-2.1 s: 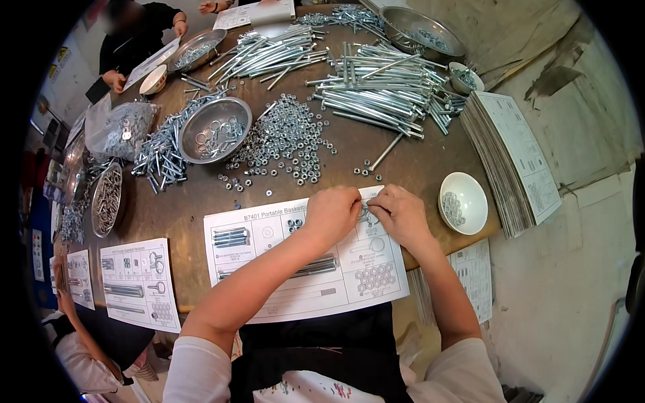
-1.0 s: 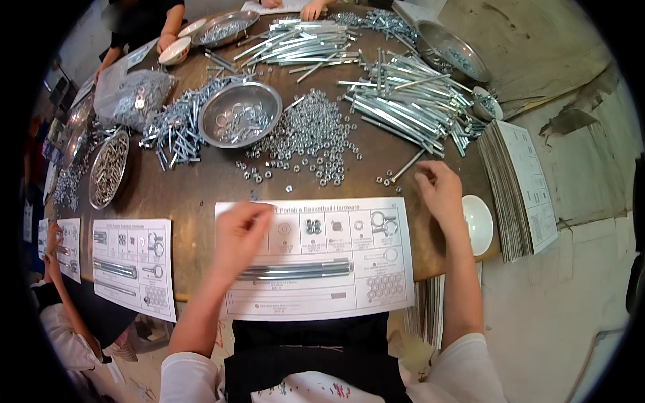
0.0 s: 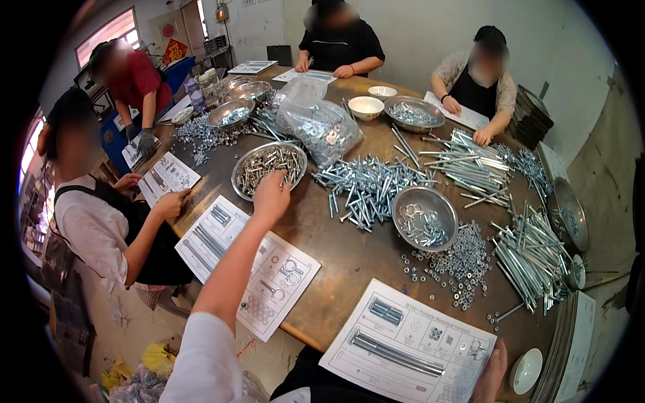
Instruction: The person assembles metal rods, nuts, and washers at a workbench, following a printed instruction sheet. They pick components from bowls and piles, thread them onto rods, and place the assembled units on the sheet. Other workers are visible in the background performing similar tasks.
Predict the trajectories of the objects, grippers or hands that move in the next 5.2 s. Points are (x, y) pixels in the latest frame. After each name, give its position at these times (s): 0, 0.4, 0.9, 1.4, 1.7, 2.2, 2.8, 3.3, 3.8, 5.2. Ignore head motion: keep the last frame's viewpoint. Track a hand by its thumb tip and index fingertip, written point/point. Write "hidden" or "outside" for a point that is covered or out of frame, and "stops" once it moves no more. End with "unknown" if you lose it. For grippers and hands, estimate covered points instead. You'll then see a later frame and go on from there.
printed hardware sheet: (408, 348) (412, 344) (404, 348) (404, 348) (404, 348) (404, 348) (404, 348) (406, 349) (366, 338) (283, 298)
metal pin with pull ring: hidden (280, 182) (345, 200) (498, 356) (492, 376) (488, 376) (486, 378) (262, 296) stops
left hand: (288, 184)/(284, 172) (288, 179)/(285, 179) (344, 179)/(348, 191) (481, 329)/(472, 339) (458, 369)/(456, 368) (446, 372)/(452, 365) (446, 371)/(447, 364) (311, 361)/(311, 357) (270, 335)/(269, 333) (203, 281)/(203, 274)
right hand: (496, 351)/(496, 340) (494, 352)/(496, 341) (493, 336)/(500, 321) (475, 342)/(483, 331) (470, 367)/(472, 362) (468, 378)/(470, 372) (495, 350)/(499, 338) (491, 346)/(495, 341) (461, 336)/(465, 330) (382, 300)/(381, 292)

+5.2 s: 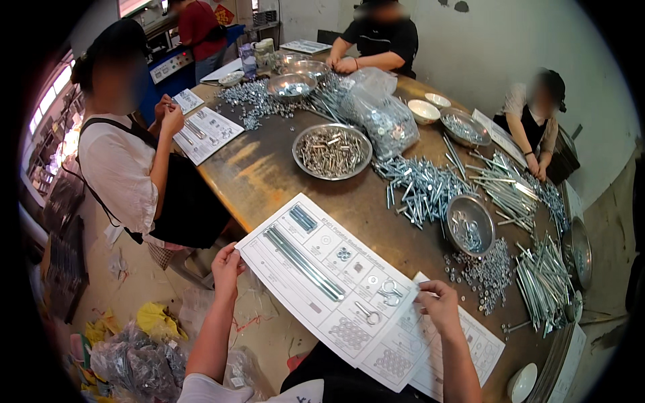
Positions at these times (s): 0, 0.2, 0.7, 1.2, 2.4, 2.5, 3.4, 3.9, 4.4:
printed hardware sheet: (324, 279) (301, 255) (292, 233) (292, 233) (292, 233) (292, 233) (292, 233) (292, 233) (297, 231)
printed hardware sheet: (368, 332) (368, 332) (356, 314) (376, 323) (435, 331) stops
single long steel bolt: hidden hidden hidden hidden hidden hidden (329, 81) (271, 240) (243, 219)
left hand: (235, 250)/(235, 243) (221, 226)/(221, 220) (243, 253)/(248, 247) (327, 341)/(332, 339) (334, 121)/(336, 121) (338, 127)/(341, 127) (332, 86)/(327, 74) (264, 246)/(277, 240) (225, 198)/(226, 192)
right hand: (420, 294)/(419, 287) (388, 278)/(388, 269) (387, 278)/(391, 259) (434, 352)/(449, 335) (377, 285)/(381, 270) (379, 285)/(384, 270) (381, 285)/(385, 270) (303, 270)/(298, 257) (260, 238)/(261, 227)

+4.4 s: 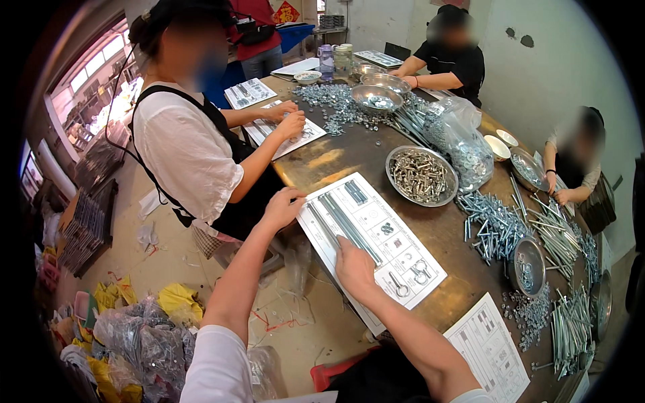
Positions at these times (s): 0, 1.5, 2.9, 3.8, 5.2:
printed hardware sheet: (479, 358) (479, 358) (468, 372) (471, 369) (463, 368)
single long steel bolt: (324, 228) (331, 240) (321, 233) stops
bunch of long steel bolts: hidden hidden (549, 341) (511, 344) (470, 377)
left hand: (302, 201)/(302, 195) (309, 202)/(305, 200) (437, 334)/(444, 317) (456, 320)/(458, 312) (455, 363)/(467, 352)
right hand: (340, 251)/(341, 240) (356, 274)/(359, 271) (548, 350)/(553, 349) (525, 376)/(527, 371) (473, 378)/(475, 366)

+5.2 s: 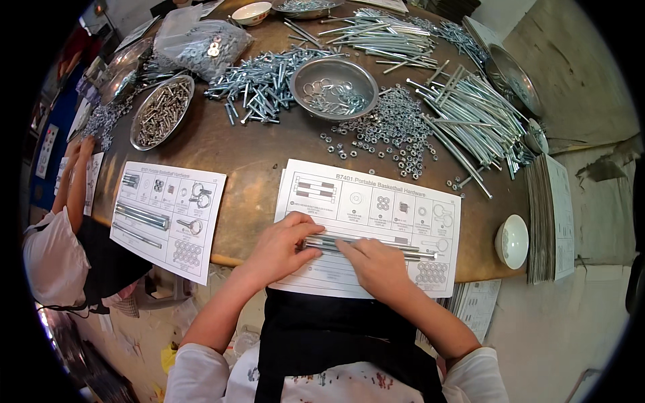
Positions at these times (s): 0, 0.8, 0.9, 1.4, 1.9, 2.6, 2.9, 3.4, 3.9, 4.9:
bunch of long steel bolts: (368, 248) (349, 240) (349, 241) (351, 240) (342, 237) stops
bunch of short steel bolts: hidden hidden hidden hidden (262, 120) (209, 132) (232, 139) (244, 136) (307, 181) (319, 188)
bunch of short steel bolts: hidden hidden hidden hidden hidden (260, 135) (245, 148) (274, 139) (324, 187) (320, 195)
left hand: (318, 253)/(323, 231) (298, 246)/(305, 229) (300, 245)/(305, 227) (305, 242)/(307, 223) (256, 126)/(258, 116) (212, 111)/(218, 116) (240, 144)/(232, 144) (246, 146)/(238, 146) (311, 185)/(310, 175) (303, 205)/(312, 182)
right hand: (359, 255)/(348, 240) (401, 257)/(406, 241) (400, 257)/(405, 243) (398, 259)/(407, 237) (302, 144)/(295, 131) (271, 139)/(273, 133) (248, 143)/(263, 141) (290, 143)/(293, 140) (334, 187)/(335, 185) (338, 204)/(346, 189)

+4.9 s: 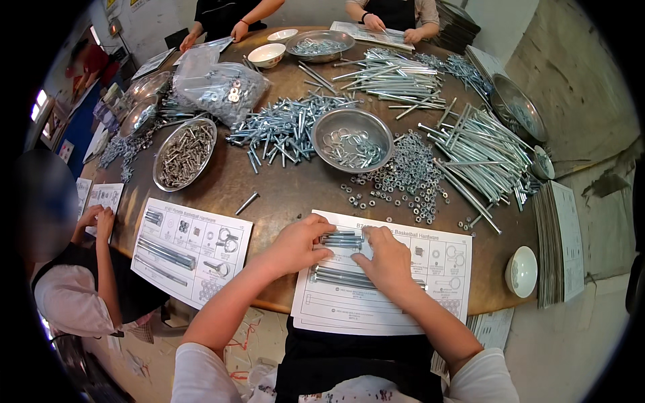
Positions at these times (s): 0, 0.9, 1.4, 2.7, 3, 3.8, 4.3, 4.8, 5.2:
metal ring clip: hidden hidden (344, 155) (456, 258) (458, 253) (449, 248) (449, 247) (461, 252) (453, 247)
metal ring clip: hidden hidden hidden (460, 262) (458, 268) (452, 269) (449, 265) (457, 269) (452, 273)
left hand: (326, 251)/(335, 230) (330, 248)/(335, 232) (337, 159)/(340, 153) (456, 265)/(460, 239) (457, 272)/(461, 245) (447, 260)/(450, 242) (443, 259)/(446, 247) (461, 261)/(463, 253) (438, 263)/(440, 260)
right hand: (359, 251)/(366, 237) (372, 191)/(372, 187) (358, 157)/(357, 153) (469, 263)/(462, 257) (462, 271)/(459, 267) (454, 279)/(456, 267) (457, 269)/(458, 265) (457, 270)/(453, 264) (457, 284)/(462, 269)

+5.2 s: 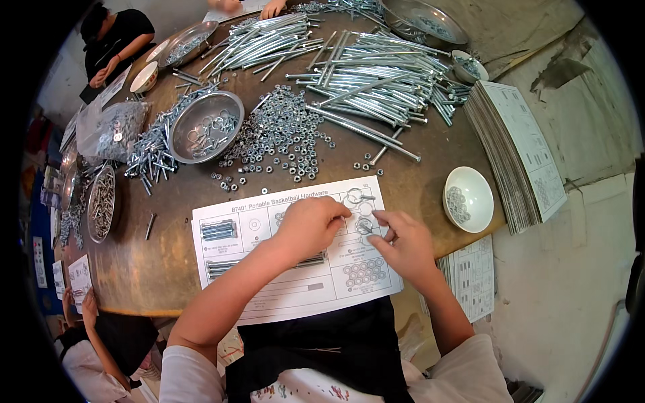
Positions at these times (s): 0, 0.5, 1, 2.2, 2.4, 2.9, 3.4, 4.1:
metal ring clip: (365, 227) (362, 223) (362, 209) stops
small steel nuts: hidden hidden hidden (379, 172) (379, 172) (379, 172) (381, 173) (366, 155)
left hand: (339, 220)/(344, 215) (349, 229)/(353, 221) (353, 218)/(350, 215) (339, 208)/(351, 201) (336, 211)/(351, 203) (344, 225)/(346, 216) (362, 171)/(362, 162) (346, 162)/(344, 160)
right hand: (375, 238)/(376, 218) (368, 230)/(367, 217) (368, 212)/(367, 201) (374, 200)/(372, 196) (372, 202)/(370, 196) (370, 217)/(369, 204) (382, 176)/(383, 171) (364, 160)/(368, 155)

